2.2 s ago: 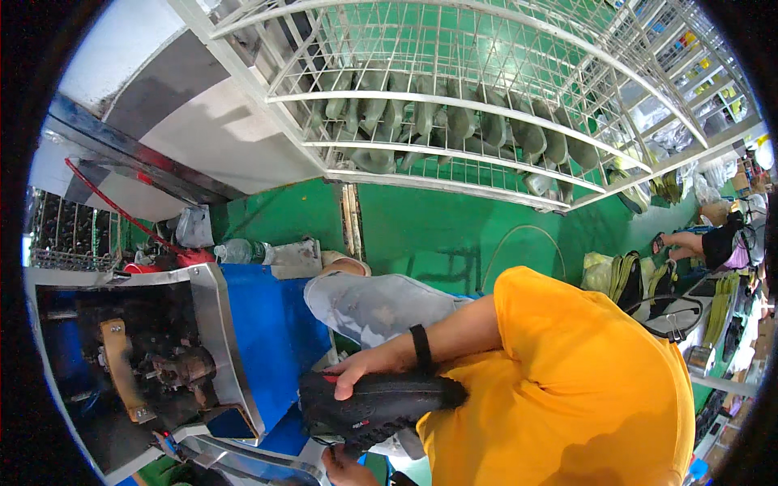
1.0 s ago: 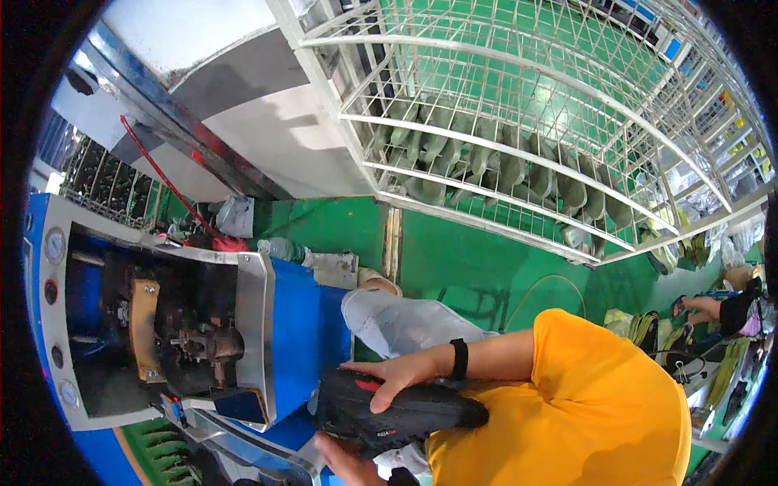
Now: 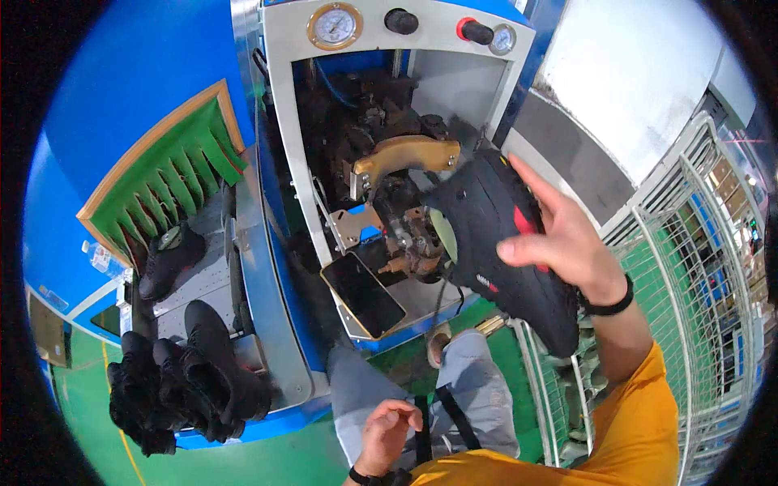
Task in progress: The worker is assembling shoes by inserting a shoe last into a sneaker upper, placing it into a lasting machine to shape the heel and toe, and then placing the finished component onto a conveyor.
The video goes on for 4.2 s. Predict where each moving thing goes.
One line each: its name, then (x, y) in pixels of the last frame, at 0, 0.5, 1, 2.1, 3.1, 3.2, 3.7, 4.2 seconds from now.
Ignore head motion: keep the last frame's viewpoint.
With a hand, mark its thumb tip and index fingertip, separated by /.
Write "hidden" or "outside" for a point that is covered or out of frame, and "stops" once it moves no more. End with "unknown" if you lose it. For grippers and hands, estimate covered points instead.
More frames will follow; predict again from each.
black sneaker: (504, 243) (459, 205) (466, 194) (453, 414) (472, 391) (472, 391) (468, 401) outside
green shoe last: (442, 233) (420, 206) (402, 186) (446, 237) (611, 249) (607, 248) (609, 249) hidden
left hand: (391, 418)/(410, 412) (408, 404)/(422, 401) (433, 399)/(440, 397) (410, 423)/(419, 427) (414, 386)/(425, 400) (406, 389)/(418, 402) (411, 432)/(411, 435) outside
right hand: (502, 249)/(507, 166) (414, 192)/(426, 128) (447, 192)/(462, 102) (476, 256)/(452, 231) (616, 241)/(611, 245) (613, 240)/(609, 246) (614, 239)/(615, 250) (514, 306)/(507, 302)

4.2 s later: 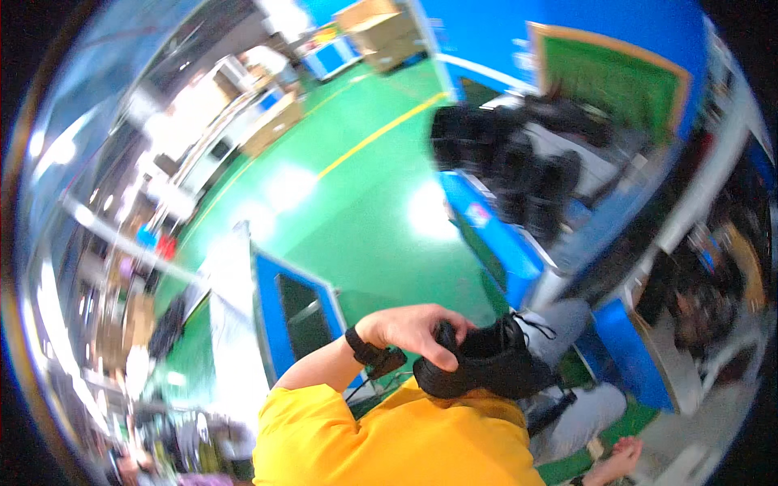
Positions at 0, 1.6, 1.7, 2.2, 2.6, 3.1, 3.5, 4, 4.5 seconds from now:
black sneaker: (569, 119) (577, 122) (578, 125) (593, 102) (568, 388) (535, 411) (536, 400) (527, 405) (537, 409)
green shoe last: hidden (587, 112) (587, 119) (590, 208) (563, 352) (542, 370) (539, 361) (523, 367) (538, 375)
left hand: (446, 368)/(452, 345) (564, 129)/(577, 102) (561, 129)/(575, 112) (564, 134)/(552, 79) (552, 316)/(563, 338) (541, 358)/(544, 367) (519, 341)/(518, 348) (519, 353)/(515, 357) (513, 345)/(522, 343)
right hand: (632, 444)/(635, 438) (574, 424)/(577, 422) (573, 415)/(579, 413) (576, 370)/(621, 360) (563, 412)/(613, 363) (568, 413)/(564, 378) (559, 396)/(559, 364) (545, 413)/(556, 381) (562, 415)/(564, 381)

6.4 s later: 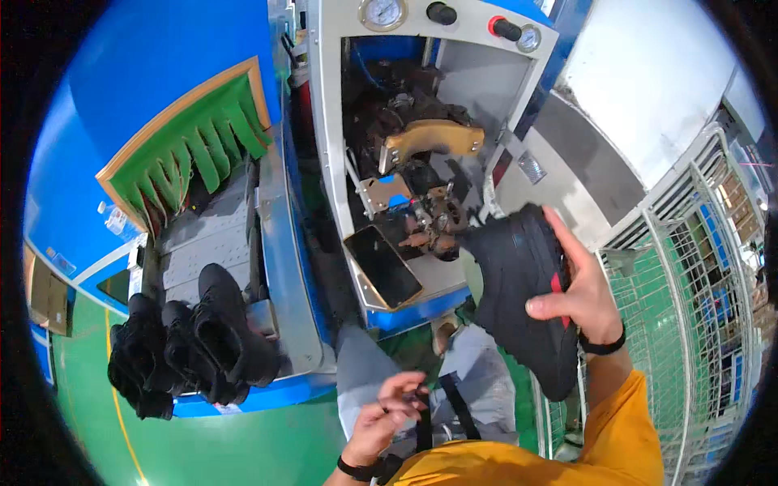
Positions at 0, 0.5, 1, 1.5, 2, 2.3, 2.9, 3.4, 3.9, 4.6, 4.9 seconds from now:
black sneaker: (525, 292) (520, 195) (493, 190) (506, 212) (500, 387) (479, 409) (452, 402) (461, 393) (467, 399) outside hidden
green shoe last: (472, 275) (462, 230) (453, 190) (444, 157) (444, 157) (482, 211) (573, 303) (638, 308) (633, 281) hidden hidden
left hand: (400, 412)/(419, 416) (406, 358)/(423, 352) (422, 372)/(434, 370) (452, 393)/(460, 394) (433, 378)/(476, 365) (452, 417)/(453, 411) (410, 409)/(415, 410) (413, 402)/(406, 390) (416, 429)/(408, 417) outside unknown
right hand: (539, 306)/(547, 213) (487, 168)/(484, 110) (457, 163)/(469, 114) (501, 189)/(531, 119) (528, 411)/(525, 370) (547, 248)/(505, 222) (572, 358)/(583, 311) (632, 310)/(635, 317) (634, 287)/(640, 288) (411, 354)/(404, 342) (405, 355)/(399, 343)

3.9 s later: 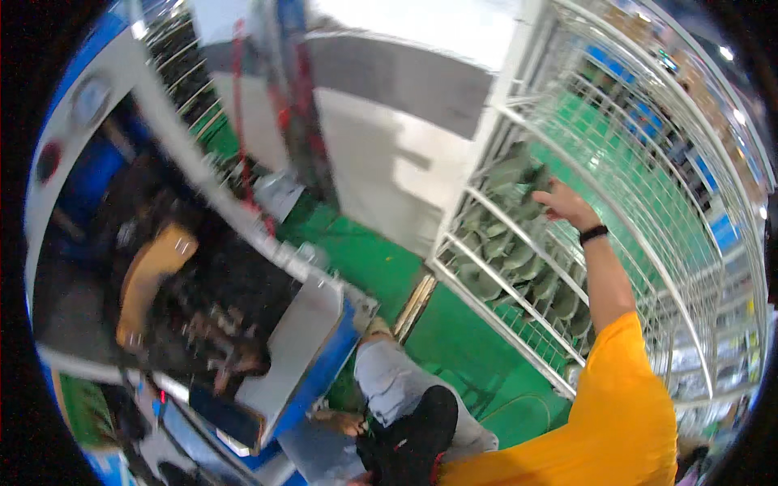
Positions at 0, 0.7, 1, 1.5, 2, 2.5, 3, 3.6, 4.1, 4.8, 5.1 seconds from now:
black sneaker: (411, 440) outside hidden hidden hidden hidden hidden hidden hidden hidden hidden
black sneaker: (123, 419) (123, 419) (123, 419) (123, 419) (123, 419) (123, 419) (129, 416) hidden outside (384, 479) outside
right hand: (541, 194)/(550, 186) (331, 430)/(321, 420) (327, 435)/(317, 424) (343, 432)/(335, 426) (380, 425)/(371, 418) (413, 377)/(408, 373) (406, 386)/(407, 367) (361, 406)/(354, 383) outside (417, 485)/(375, 456) outside/(359, 460)

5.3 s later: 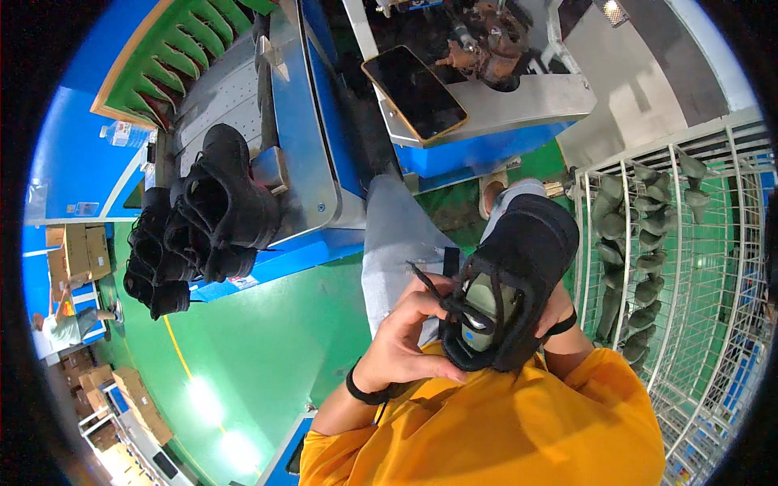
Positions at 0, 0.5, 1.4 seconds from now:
black sneaker: (511, 279) (509, 274) (527, 275)
left hand: (459, 381)/(449, 316) (448, 269)/(450, 244) (385, 273)/(377, 256)
right hand: (537, 342)/(502, 247) (548, 303)/(495, 234) (528, 280)/(501, 226)

